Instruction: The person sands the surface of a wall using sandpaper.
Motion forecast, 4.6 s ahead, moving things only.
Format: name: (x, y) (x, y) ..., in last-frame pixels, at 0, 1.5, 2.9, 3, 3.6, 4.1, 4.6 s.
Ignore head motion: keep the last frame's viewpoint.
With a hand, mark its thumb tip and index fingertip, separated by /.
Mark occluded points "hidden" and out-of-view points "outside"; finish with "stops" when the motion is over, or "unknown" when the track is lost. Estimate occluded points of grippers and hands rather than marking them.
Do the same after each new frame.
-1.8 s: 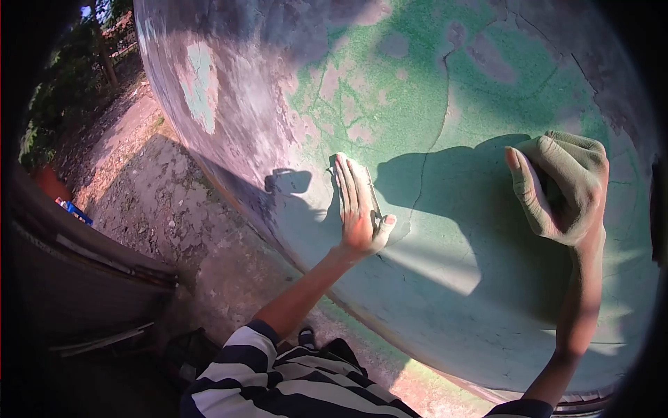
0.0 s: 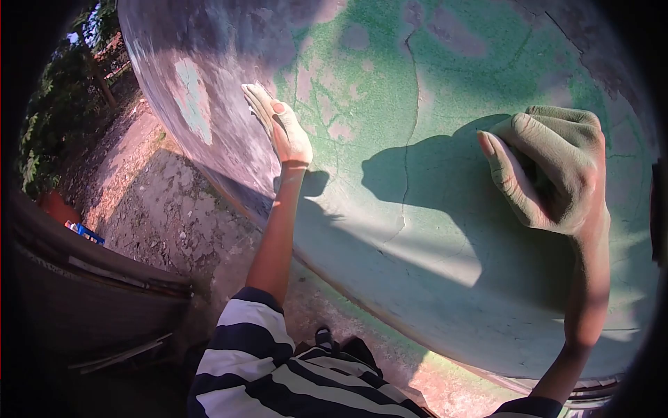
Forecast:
sheet of sandpaper with printed back: (265, 110) (296, 136) (342, 181) (348, 186) (351, 180) (340, 1) (361, 77)
left hand: (338, 168)/(317, 152) (382, 183)/(325, 128) (342, 164)/(335, 143) (341, 168)/(346, 163) (374, 210)/(359, 183) (377, 43)/outside (390, 123)/(385, 76)
right hand: (488, 138)/(506, 151) (495, 150)/(521, 167) (504, 120)/(522, 149) (474, 132)/(494, 156) (475, 131)/(485, 147) (473, 124)/(482, 141) (471, 122)/(482, 140)

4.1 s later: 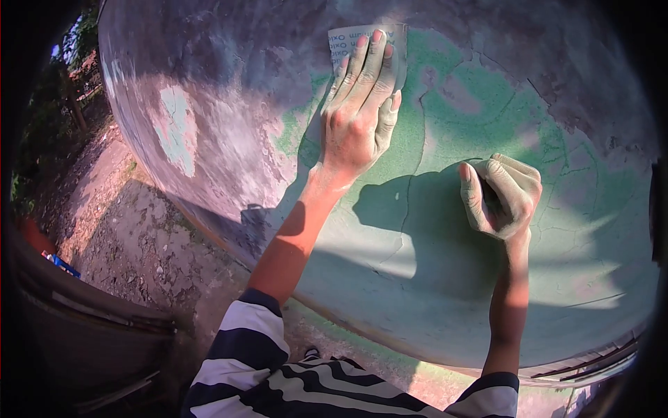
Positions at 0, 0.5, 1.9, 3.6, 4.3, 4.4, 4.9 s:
sheet of sandpaper with printed back: (367, 57) (373, 123) (382, 186) (360, 91) (304, 177) (330, 210) (332, 227)
left hand: (396, 99)/(393, 57) (396, 161)/(394, 123) (400, 201)/(399, 174) (381, 157)/(366, 126) (330, 204)/(317, 189) (338, 228)/(328, 203) (342, 242)/(340, 238)
right hand: (468, 164)/(474, 175) (468, 163)/(475, 176) (469, 165)/(478, 180) (477, 182)/(488, 190) stops

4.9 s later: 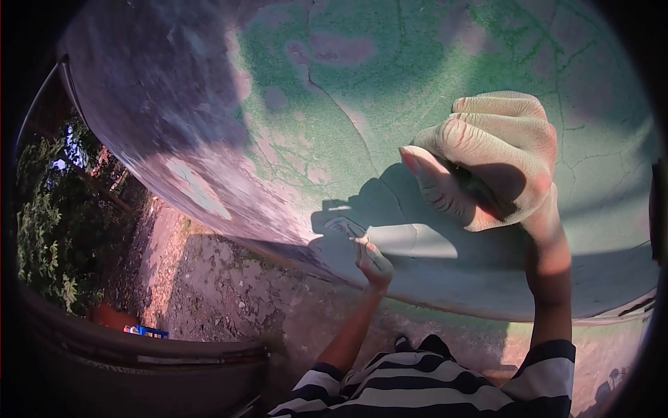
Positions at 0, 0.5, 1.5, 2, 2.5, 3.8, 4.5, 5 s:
sheet of sandpaper with printed back: (345, 230) (364, 235) (354, 214) (326, 178) (307, 127) (227, 104) (246, 135) (254, 142)
left hand: (358, 243)/(360, 237) (390, 250)/(379, 232) (385, 230)/(381, 212) (351, 193)/(335, 166) (349, 150)/(326, 111) (255, 125)/(261, 121) (279, 148)/(255, 125) (292, 154)/(264, 127)
right hand: (418, 151)/(443, 157) (419, 159)/(434, 157) (414, 151)/(432, 154) (416, 157)/(442, 158) (416, 159)/(445, 163) (431, 165)/(453, 173) (420, 162)/(441, 173) (422, 157)/(436, 168)

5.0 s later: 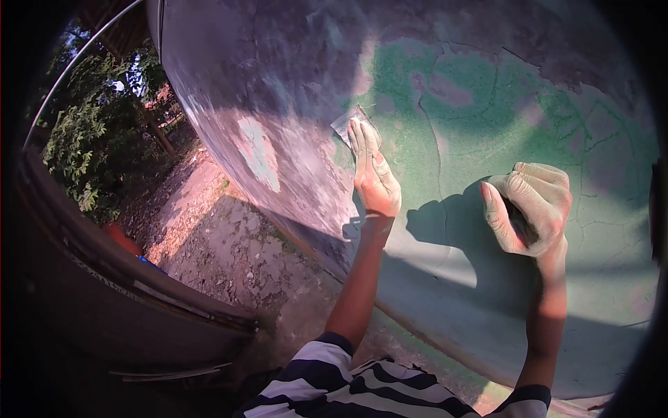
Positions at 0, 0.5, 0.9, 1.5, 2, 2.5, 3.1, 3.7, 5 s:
sheet of sandpaper with printed back: (356, 131) (359, 130) (370, 137) (320, 75) (334, 26) (411, 84) (377, 25) (385, 48) (411, 57)
left hand: (383, 152)/(367, 122) (384, 153)/(368, 124) (394, 164)/(382, 133) (360, 107)/(353, 87) (362, 54)/(365, 43) (435, 126)/(431, 86) (396, 59)/(388, 28) (411, 82)/(402, 66) (439, 81)/(410, 65)
right hand: (485, 183)/(492, 192) (485, 184)/(493, 192) (495, 195)/(499, 202) (530, 254)/(527, 252) (537, 256)/(532, 256) (541, 275)/(531, 277) (579, 316)/(564, 308) (573, 321)/(557, 312) (573, 313)/(563, 308)

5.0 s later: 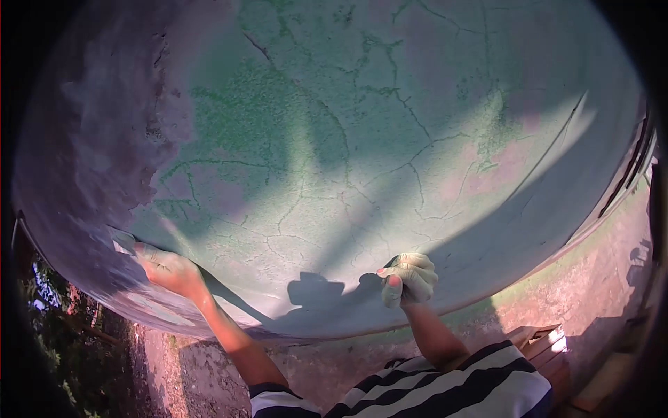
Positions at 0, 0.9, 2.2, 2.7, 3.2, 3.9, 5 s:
sheet of sandpaper with printed back: (125, 241) (221, 212) (450, 176) (414, 147) (257, 102) (285, 91) (335, 125)
left hand: (139, 246)/(135, 235) (267, 235)/(237, 200) (465, 205)/(472, 168) (428, 177)/(425, 133) (301, 142)/(296, 85) (339, 135)/(330, 78) (371, 191)/(386, 142)
right hand: (392, 272)/(384, 272) (393, 271)/(384, 269) (495, 248)/(475, 255) (528, 220)/(504, 227) (556, 170)/(533, 173) (575, 159)/(550, 162) (583, 153)/(560, 158)

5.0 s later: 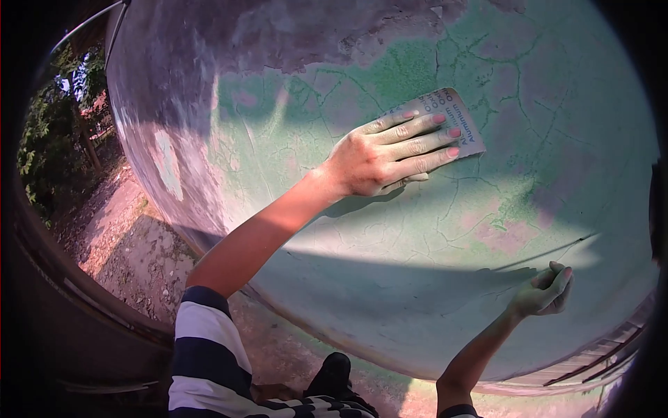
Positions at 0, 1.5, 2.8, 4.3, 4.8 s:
sheet of sandpaper with printed back: (438, 127) (439, 122) (423, 107) (427, 85) (432, 106)
left hand: (428, 178)/(457, 155) outside outside outside outside
right hand: (570, 270)/(551, 264) (421, 140)/(462, 106) (383, 118)/(417, 98) (389, 96)/(427, 75) (392, 119)/(424, 93)

